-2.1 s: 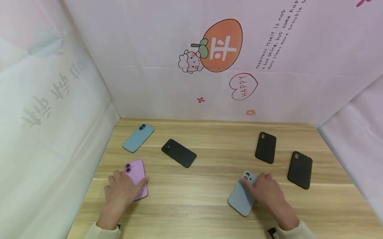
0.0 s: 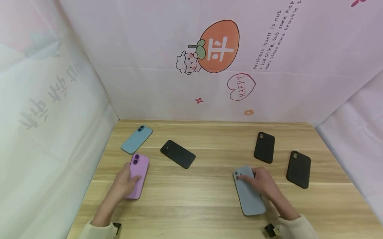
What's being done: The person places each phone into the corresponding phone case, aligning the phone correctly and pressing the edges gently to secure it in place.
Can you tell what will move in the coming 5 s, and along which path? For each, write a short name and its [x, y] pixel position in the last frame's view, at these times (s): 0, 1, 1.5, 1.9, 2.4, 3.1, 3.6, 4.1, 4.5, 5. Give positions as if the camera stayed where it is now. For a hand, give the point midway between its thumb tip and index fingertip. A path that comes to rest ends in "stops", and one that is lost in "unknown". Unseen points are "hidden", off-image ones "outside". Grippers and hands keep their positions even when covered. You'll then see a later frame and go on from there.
purple phone: [136, 177] [181, 175] [189, 175] [192, 176] [197, 178] hidden hidden hidden hidden hidden
light blue phone case: [249, 191] [227, 173] [212, 170] [200, 171] [197, 174] [197, 175] [201, 179] stops
left hand: [139, 170] [186, 166] [192, 161] [195, 160] [198, 162] [197, 163] [202, 166] [205, 170] stops
right hand: [247, 177] [228, 158] [213, 155] [202, 156] [198, 158] [206, 152] [207, 150] [203, 157] stops

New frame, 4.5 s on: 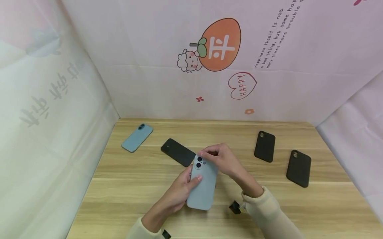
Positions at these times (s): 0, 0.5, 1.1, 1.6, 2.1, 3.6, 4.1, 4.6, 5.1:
light blue phone case: [202, 182] [201, 181] [200, 178] [200, 179] [200, 178] [195, 169] [196, 176] [198, 181] [195, 168]
left hand: [206, 167] [205, 168] [203, 167] [203, 167] [204, 166] [194, 161] [193, 162] [196, 165] [188, 157]
right hand: [203, 156] [204, 154] [209, 156] [210, 157] [210, 157] [206, 171] [207, 177] [209, 178] [212, 166]

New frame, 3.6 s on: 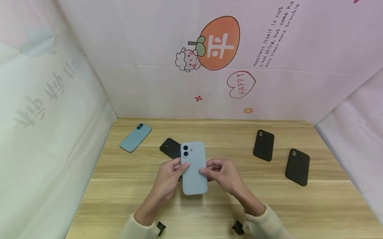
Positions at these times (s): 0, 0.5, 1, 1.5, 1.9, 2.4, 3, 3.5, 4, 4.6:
light blue phone case: [194, 169] [195, 176] [197, 181] [194, 168] [192, 164] [194, 166] [198, 168] [197, 165] [193, 162] [193, 161]
left hand: [193, 161] [192, 162] [196, 165] [187, 157] [186, 155] [189, 159] [191, 161] [190, 159] [186, 156] [185, 155]
right hand: [205, 170] [206, 177] [208, 178] [212, 166] [214, 161] [216, 160] [219, 162] [218, 161] [214, 169] [212, 170]

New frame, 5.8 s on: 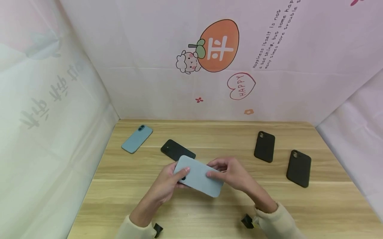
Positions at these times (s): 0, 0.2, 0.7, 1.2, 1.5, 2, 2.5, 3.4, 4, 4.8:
light blue phone case: [199, 176] [202, 183] [201, 183] [199, 182] [199, 190] [199, 198] [199, 200] [199, 203] stops
left hand: [195, 166] [198, 171] [198, 171] [196, 178] [195, 186] [196, 193] [196, 196] [194, 192] [194, 193] [179, 159]
right hand: [210, 172] [208, 177] [209, 179] [209, 181] [209, 190] [208, 195] [207, 197] [208, 198] [208, 199] [232, 168]

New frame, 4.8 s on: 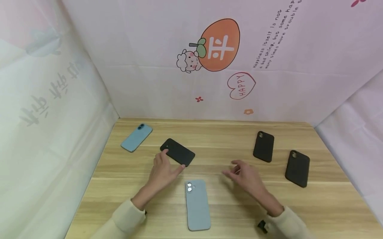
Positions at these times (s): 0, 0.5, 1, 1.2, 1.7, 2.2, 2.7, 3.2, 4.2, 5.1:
black phone: [178, 153] [177, 152] [179, 149] [180, 147] [183, 145] [181, 143] [180, 145] [179, 145] stops
black phone case: [263, 147] [263, 146] [263, 146] [263, 146] [263, 148] [263, 148] [263, 148] [260, 147] [260, 146] [254, 146]
left hand: [179, 158] [177, 155] [178, 148] [181, 144] [189, 142] [183, 145] [183, 149] [182, 150] [180, 142] [185, 142]
right hand: [231, 167] [267, 151] [266, 150] [266, 150] [267, 150] [268, 151] [268, 150] [267, 147] [264, 149] [256, 145]

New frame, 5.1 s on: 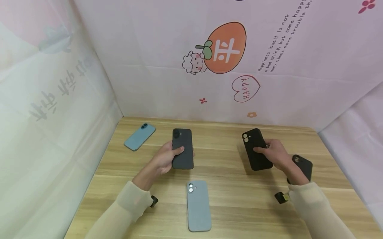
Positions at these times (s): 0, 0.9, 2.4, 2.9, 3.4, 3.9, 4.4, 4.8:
black phone: [183, 149] [185, 163] [195, 172] [194, 171] hidden hidden hidden hidden
black phone case: [257, 149] [232, 159] [196, 166] [194, 166] [194, 170] [200, 177] stops
left hand: [188, 143] [192, 156] [200, 161] [198, 161] [198, 163] [205, 170] stops
right hand: [258, 148] [233, 154] [199, 161] [203, 159] [213, 148] [204, 151] stops

